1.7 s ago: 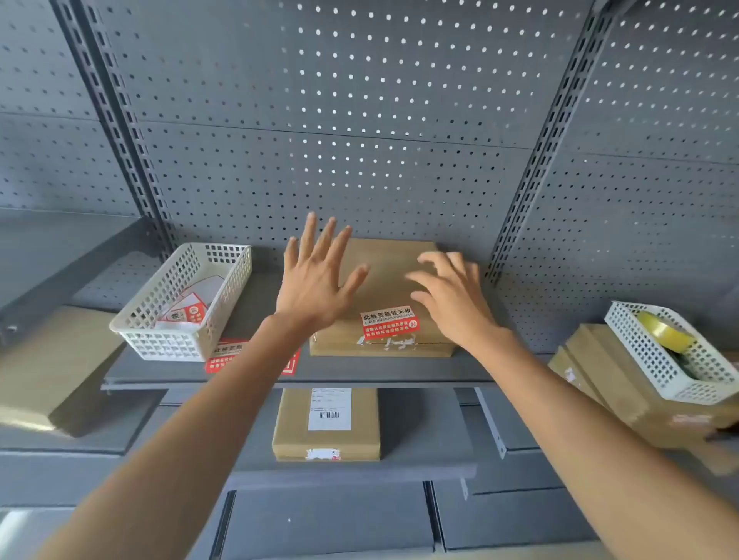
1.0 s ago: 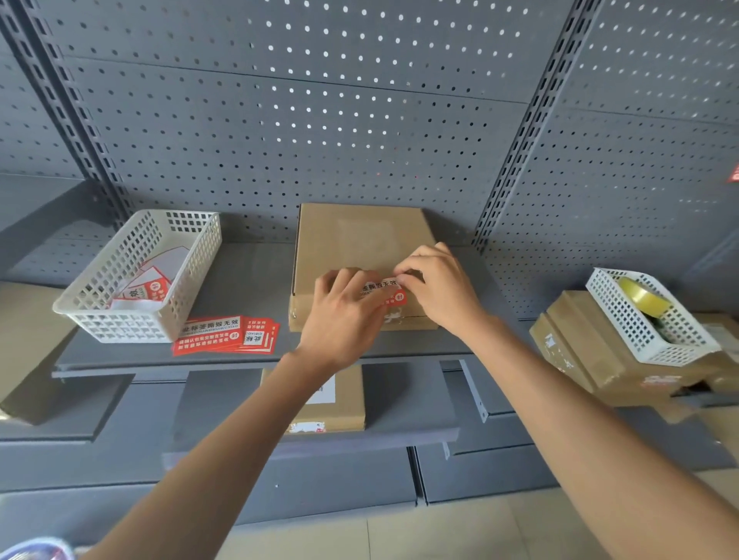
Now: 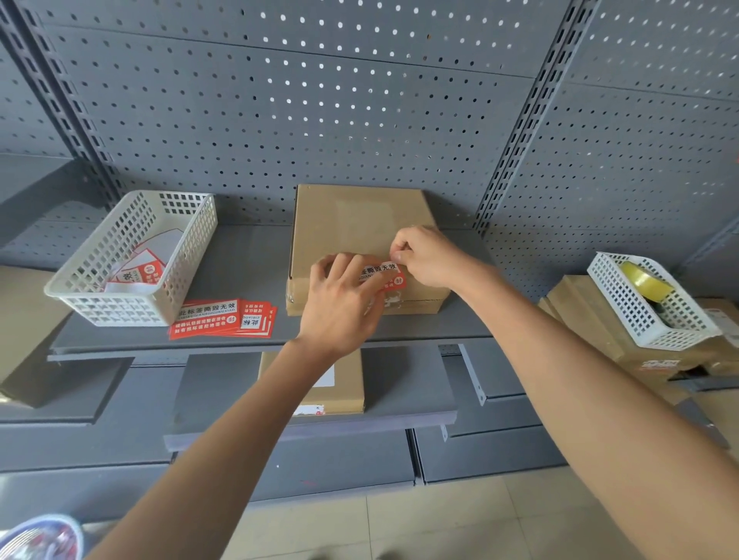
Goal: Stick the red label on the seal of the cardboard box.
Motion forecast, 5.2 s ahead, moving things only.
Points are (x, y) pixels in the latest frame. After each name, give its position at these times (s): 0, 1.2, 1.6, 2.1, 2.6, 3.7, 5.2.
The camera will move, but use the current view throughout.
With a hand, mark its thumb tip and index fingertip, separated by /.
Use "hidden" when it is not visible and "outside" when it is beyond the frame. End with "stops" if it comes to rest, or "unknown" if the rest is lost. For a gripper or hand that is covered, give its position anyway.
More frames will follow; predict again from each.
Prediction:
left hand: (377, 290)/(387, 274) (384, 256)/(388, 259) (380, 257)/(383, 247) (380, 256)/(377, 255) (379, 256)/(379, 254) (373, 254)/(375, 256) (349, 265)/(347, 256)
right hand: (398, 252)/(397, 263) (392, 263)/(394, 259) (394, 260)/(396, 265) (392, 262)/(396, 255) (393, 259)/(396, 264) (397, 268)/(399, 276) (367, 263)/(363, 265)

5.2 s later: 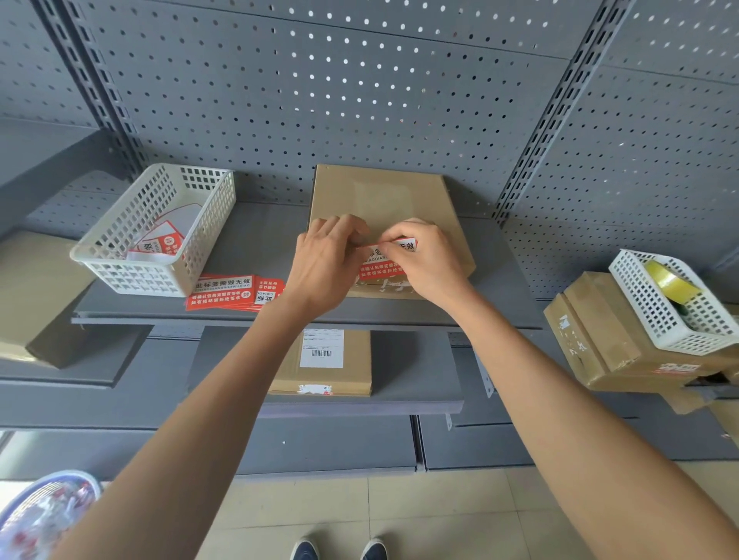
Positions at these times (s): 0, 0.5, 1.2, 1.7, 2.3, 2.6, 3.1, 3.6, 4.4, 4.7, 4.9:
left hand: (364, 246)/(363, 238) (362, 255)/(357, 254) (356, 263)/(351, 259) (354, 264)/(353, 260) (359, 269)/(352, 264) (356, 269)/(354, 263) (363, 271)/(353, 261) (362, 276)/(354, 279) stops
right hand: (383, 245)/(379, 247) (384, 247)/(381, 225) (375, 253)/(372, 257) (371, 262)/(373, 262) (374, 261)/(374, 265) (380, 258)/(371, 245) (377, 262)/(373, 269) (379, 262)/(376, 271) (383, 265)/(373, 257) (408, 240)/(410, 225) (413, 295)/(409, 298)

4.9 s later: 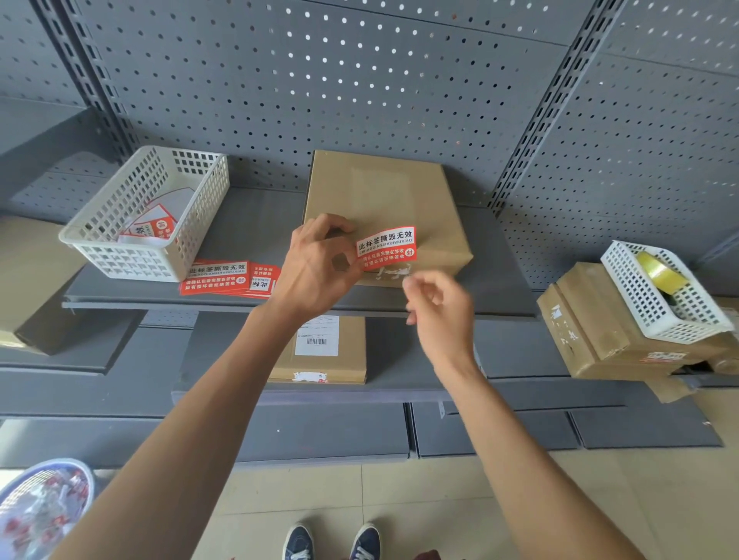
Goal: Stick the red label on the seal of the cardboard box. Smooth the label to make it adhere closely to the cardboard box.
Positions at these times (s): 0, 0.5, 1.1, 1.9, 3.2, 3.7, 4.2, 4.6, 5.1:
red and white seal label: (386, 248) (386, 249) (386, 249) (386, 250) (386, 252) (385, 258) (385, 243) (393, 243) (388, 274)
left hand: (359, 264)/(351, 267) (362, 264)/(351, 266) (363, 263)/(352, 265) (363, 265)/(351, 267) (361, 266)/(352, 269) (359, 266)/(352, 271) (356, 249)/(352, 257) (362, 248)/(359, 254) (359, 277)/(356, 280)
right hand: (409, 281)/(405, 284) (378, 269)/(374, 273) (385, 267)/(384, 268) (410, 247)/(423, 223) (407, 250)/(406, 229) (414, 252)/(415, 255) (416, 241)/(416, 243) (426, 245)/(424, 241) (418, 273)/(413, 274)

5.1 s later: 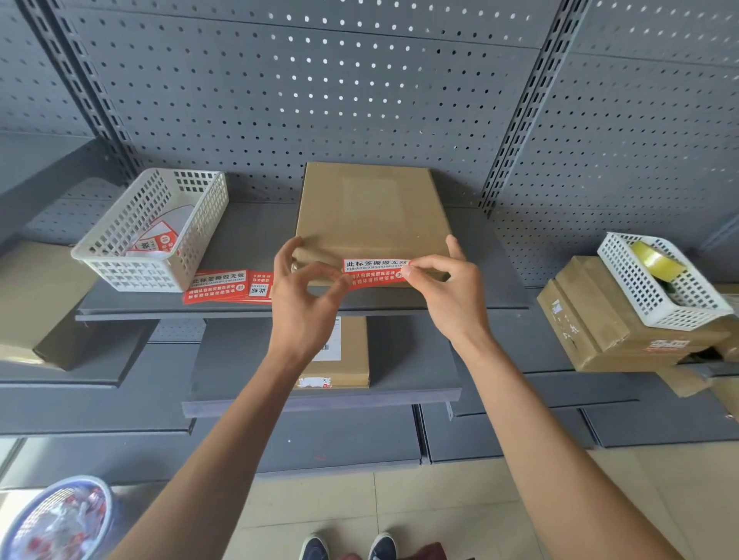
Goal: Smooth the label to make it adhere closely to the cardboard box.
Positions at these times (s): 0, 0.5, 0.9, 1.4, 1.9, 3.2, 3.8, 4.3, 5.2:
large flat cardboard box: (373, 224) (373, 219) (379, 201) (378, 194) stops
red and white seal label: (376, 272) (380, 262) (384, 216) (380, 195) stops
left hand: (350, 277)/(347, 280) (351, 267)/(348, 273) (353, 221)/(353, 231) (350, 196)/(350, 213) (353, 193)/(353, 208) (354, 196)/(338, 190) (379, 167)/(340, 179) (359, 170)/(338, 179) (343, 165)/(337, 172)
right hand: (405, 270)/(400, 271) (406, 262)/(403, 261) (413, 210)/(413, 223) (408, 186)/(408, 206) (406, 183)/(411, 197) (407, 181)/(430, 153) (385, 166)/(424, 153) (390, 164)/(424, 153) (398, 161)/(422, 154)

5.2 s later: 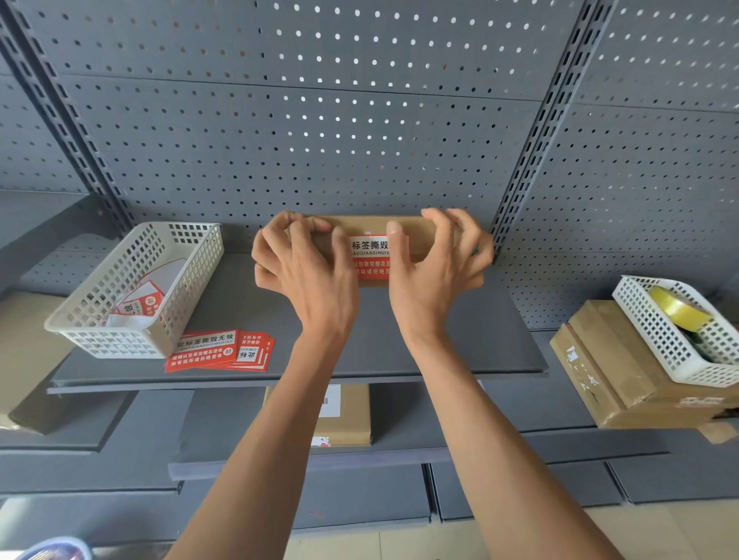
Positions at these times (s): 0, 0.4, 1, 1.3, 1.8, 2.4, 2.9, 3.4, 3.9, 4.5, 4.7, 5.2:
left hand: (336, 229)/(329, 235) (351, 226)/(329, 234) (355, 228)/(333, 232) (373, 241)/(331, 231) (356, 240)/(332, 230) (338, 240)/(330, 231) (369, 255)/(333, 231) (360, 256)/(331, 231) (342, 261)/(331, 232) (364, 269)/(334, 231) (359, 272)/(334, 231) (344, 274)/(332, 232)
right hand: (395, 223)/(421, 215) (392, 225)/(422, 216) (408, 224)/(421, 213) (383, 236)/(421, 213) (394, 235)/(422, 214) (420, 236)/(425, 212) (378, 245)/(425, 212) (397, 245)/(425, 215) (418, 242)/(427, 216) (382, 254)/(426, 215) (391, 252)/(427, 216) (414, 253)/(438, 218)

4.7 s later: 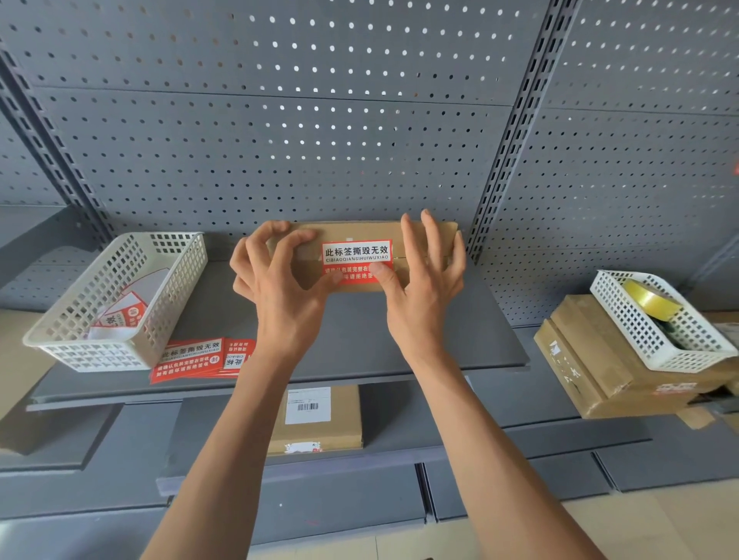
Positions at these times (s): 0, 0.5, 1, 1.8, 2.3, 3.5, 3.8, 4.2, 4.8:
left hand: (342, 274)/(316, 236) (328, 277)/(314, 236) (357, 279)/(314, 238) (333, 276)/(312, 237) (358, 232)/(311, 240) (320, 237)/(307, 240) (324, 246)/(307, 239) (325, 265)/(307, 244) (335, 286)/(308, 245)
right hand: (373, 254)/(407, 218) (396, 254)/(417, 220) (361, 268)/(416, 218) (401, 270)/(416, 219) (361, 230)/(405, 222) (395, 232)/(407, 223) (394, 243)/(406, 223) (392, 260)/(408, 228) (388, 275)/(413, 228)

